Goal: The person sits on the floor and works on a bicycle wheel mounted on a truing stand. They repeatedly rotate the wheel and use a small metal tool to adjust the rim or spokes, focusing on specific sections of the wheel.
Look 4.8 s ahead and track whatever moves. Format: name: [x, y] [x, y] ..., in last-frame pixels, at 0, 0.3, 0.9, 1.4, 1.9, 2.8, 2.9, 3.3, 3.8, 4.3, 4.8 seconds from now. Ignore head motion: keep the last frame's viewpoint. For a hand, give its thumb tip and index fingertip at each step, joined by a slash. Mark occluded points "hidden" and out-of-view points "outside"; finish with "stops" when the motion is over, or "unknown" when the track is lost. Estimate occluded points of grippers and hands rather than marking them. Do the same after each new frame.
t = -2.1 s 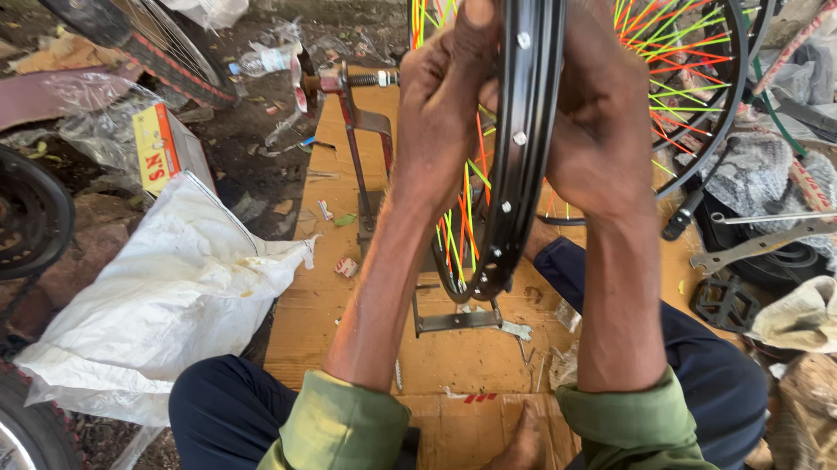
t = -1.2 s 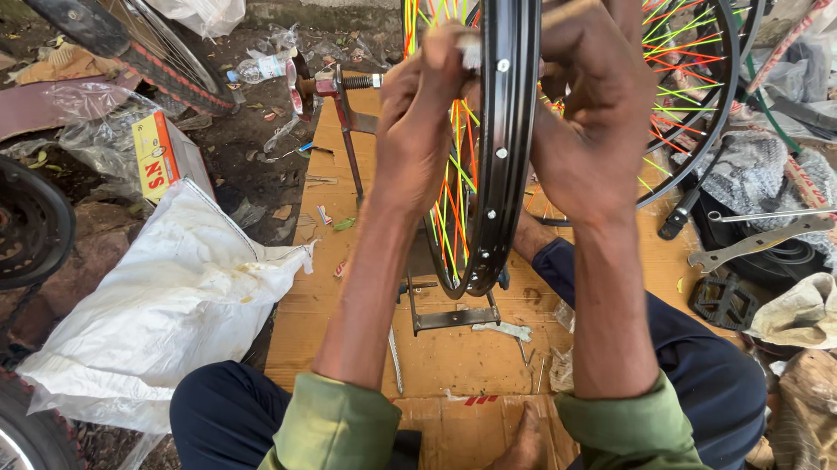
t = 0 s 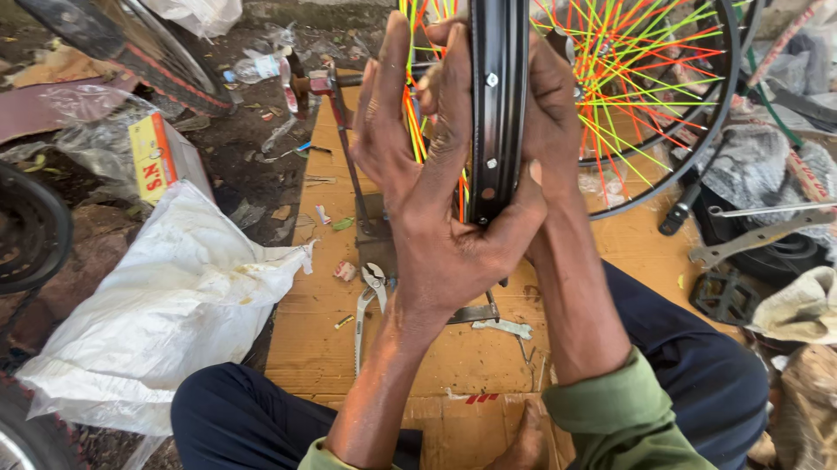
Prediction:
black bicycle wheel with neon spokes: [487, 111] [481, 134] [474, 141] [478, 137] [482, 138] [482, 115] [481, 112] [483, 116] [476, 136] stops
small round metal spoke wrench: [484, 68] [453, 64] [453, 72] [455, 102] [485, 83] [548, 43] [534, 75] [499, 74] [451, 73] [453, 98] [453, 94]
left hand: [533, 181]/[452, 51] [436, 110]/[456, 51] [393, 49]/[470, 83] [427, 67]/[461, 67] [435, 63]/[488, 87] [518, 231]/[455, 156] [520, 206]/[456, 112] [530, 184]/[455, 60] [416, 117]/[452, 62] [391, 51]/[479, 67] [427, 70]/[462, 40]
right hand: [507, 70]/[466, 47] [465, 79]/[496, 48] [455, 125]/[496, 78] [441, 129]/[515, 72] [454, 138]/[461, 71] [505, 97]/[542, 43] [505, 110]/[530, 53] [488, 83]/[462, 53] [438, 97]/[479, 58] [420, 113]/[508, 71] [436, 131]/[478, 68]

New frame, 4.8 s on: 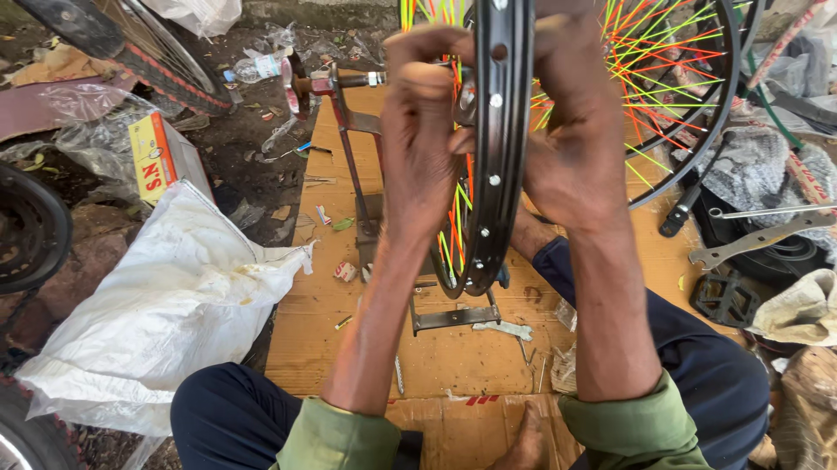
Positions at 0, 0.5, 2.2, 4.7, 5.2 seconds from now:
black bicycle wheel with neon spokes: [489, 137] [495, 148] [479, 145] [469, 167] [493, 144]
small round metal spoke wrench: [466, 97] [462, 51] hidden hidden hidden
left hand: [441, 73]/[475, 43] [538, 26]/outside [426, 194]/[427, 162] [384, 221]/[418, 211] [504, 204]/[444, 104]
right hand: [448, 133]/[491, 71] [485, 85]/[501, 70] [551, 56]/[552, 67] unknown

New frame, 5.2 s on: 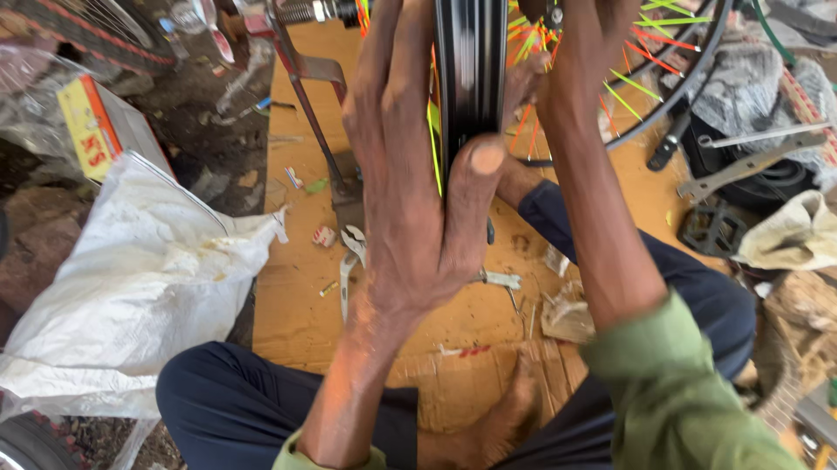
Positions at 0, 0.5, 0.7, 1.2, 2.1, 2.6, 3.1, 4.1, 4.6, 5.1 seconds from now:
black bicycle wheel with neon spokes: [464, 85] [457, 70] [456, 63] [444, 95] [450, 93] [449, 93] [458, 82] [458, 64] [463, 66] [437, 103]
small round metal spoke wrench: hidden [520, 193] [524, 194] [522, 201] [501, 249] [489, 259] [523, 226] [482, 259] [483, 260] [526, 217]
left hand: [482, 158]/[403, 39] [477, 157]/[423, 59] [480, 147]/[434, 57] [404, 180]/[441, 184] [475, 214]/[434, 205] [473, 207]/[431, 208] [477, 174]/[417, 139] [463, 110]/[437, 125] [469, 126]/[448, 125] [398, 198]/[413, 197]
right hand: outside [513, 198]/[505, 200] [517, 200]/[507, 205] [515, 203]/[505, 212] [520, 237]/[512, 270] [508, 240]/[504, 273] [548, 207]/[520, 239] [490, 248]/[478, 281] [496, 241]/[482, 272] [515, 232]/[509, 226]

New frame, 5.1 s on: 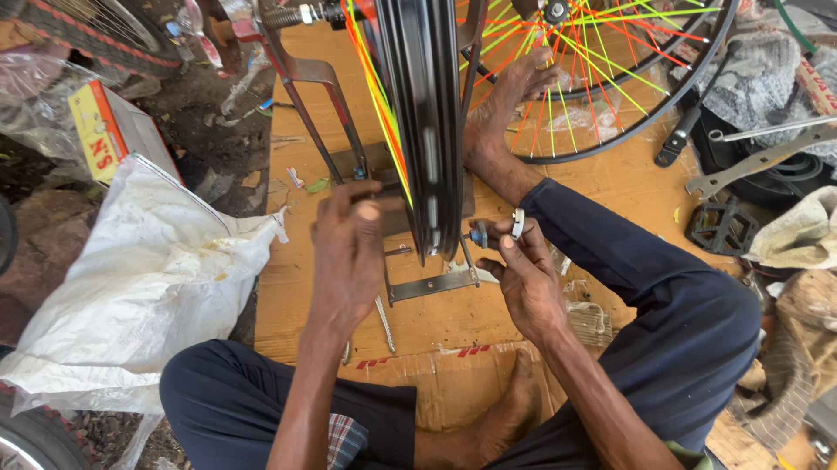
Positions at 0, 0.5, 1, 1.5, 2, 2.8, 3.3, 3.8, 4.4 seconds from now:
left hand: [379, 209]/[399, 206] [361, 190]/[374, 158] [452, 216]/[371, 129] [358, 180]/[402, 205] [425, 250]/[398, 225] [406, 239]/[392, 221] [435, 253]/[408, 232] [434, 248]/[432, 243] [431, 267]/[423, 248]
right hand: [507, 239]/[501, 232] [516, 228]/[503, 242] [505, 231]/[491, 247] [505, 232]/[492, 251] [502, 233]/[491, 251] [503, 234]/[491, 252] [501, 233]/[490, 251] [502, 234]/[490, 248] [498, 234]/[524, 205]

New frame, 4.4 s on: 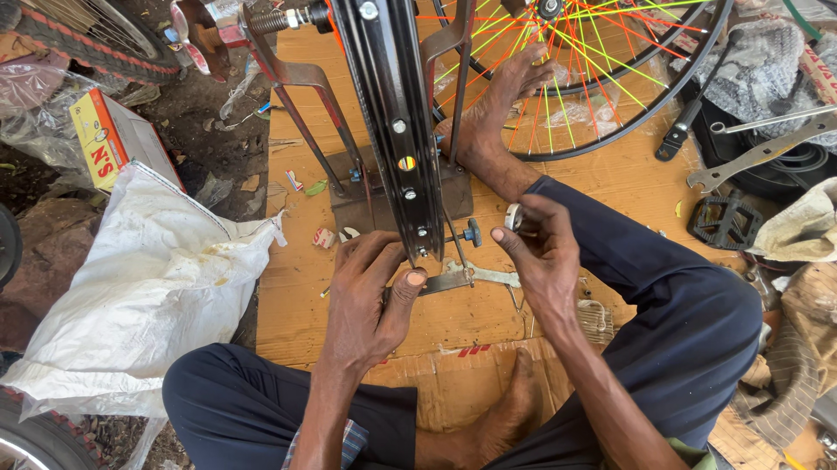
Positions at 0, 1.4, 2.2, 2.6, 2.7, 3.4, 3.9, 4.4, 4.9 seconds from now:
black bicycle wheel with neon spokes: [395, 115] [402, 89] [378, 89] [379, 93] [389, 92] [381, 89] [369, 58] [363, 54] [368, 60]
small round metal spoke wrench: [513, 217] hidden [343, 46] [351, 65] [353, 70] [351, 40] outside outside [357, 28]
left hand: [423, 271]/[417, 251] [471, 237]/[375, 156] [333, 139]/[331, 29] [307, 18]/[411, 58] [275, 29]/[393, 47] [439, 236]/[336, 144] [448, 167]/[328, 60] [455, 122]/outside [406, 124]/[317, 12]
right hand: [494, 234]/[519, 205] [416, 127]/[415, 76] [355, 71]/[377, 12] [362, 109]/[360, 22] [339, 105]/[382, 33] [340, 85]/outside outside [358, 3]/outside [392, 42]/[412, 18]

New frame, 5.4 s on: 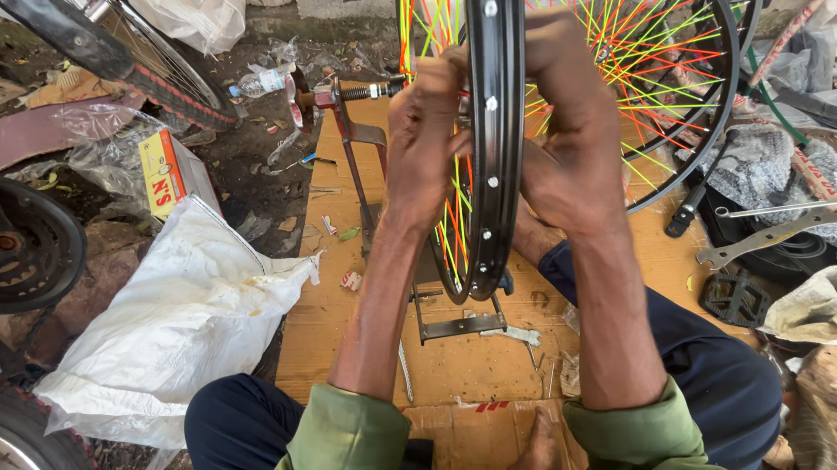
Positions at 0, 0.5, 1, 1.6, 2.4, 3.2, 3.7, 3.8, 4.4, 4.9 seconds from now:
black bicycle wheel with neon spokes: [484, 144] [488, 144] [487, 135] [492, 120] [487, 150] [487, 141] [487, 126] [485, 120] [485, 114] [479, 145]
small round metal spoke wrench: [463, 104] [459, 86] [455, 68] [460, 79] [468, 94] [465, 94] [463, 93] [461, 52] [457, 63] [452, 74]
left hand: [439, 72]/[490, 89] [447, 67]/[497, 60] [530, 250]/[466, 171] [541, 181]/[461, 63] [447, 85]/[496, 103] [447, 82]/[494, 81] [524, 239]/[472, 164] [529, 226]/[467, 146] [544, 139]/[451, 37] [424, 108]/[463, 72]
right hand: [450, 137]/[490, 83] [468, 126]/[477, 47] [467, 83]/[476, 58] [499, 98]/[483, 90] [469, 138]/[477, 64] [479, 146]/[478, 64] [470, 110]/[487, 68] [479, 76]/[498, 58] [492, 66]/[463, 56] [450, 86]/[485, 57]

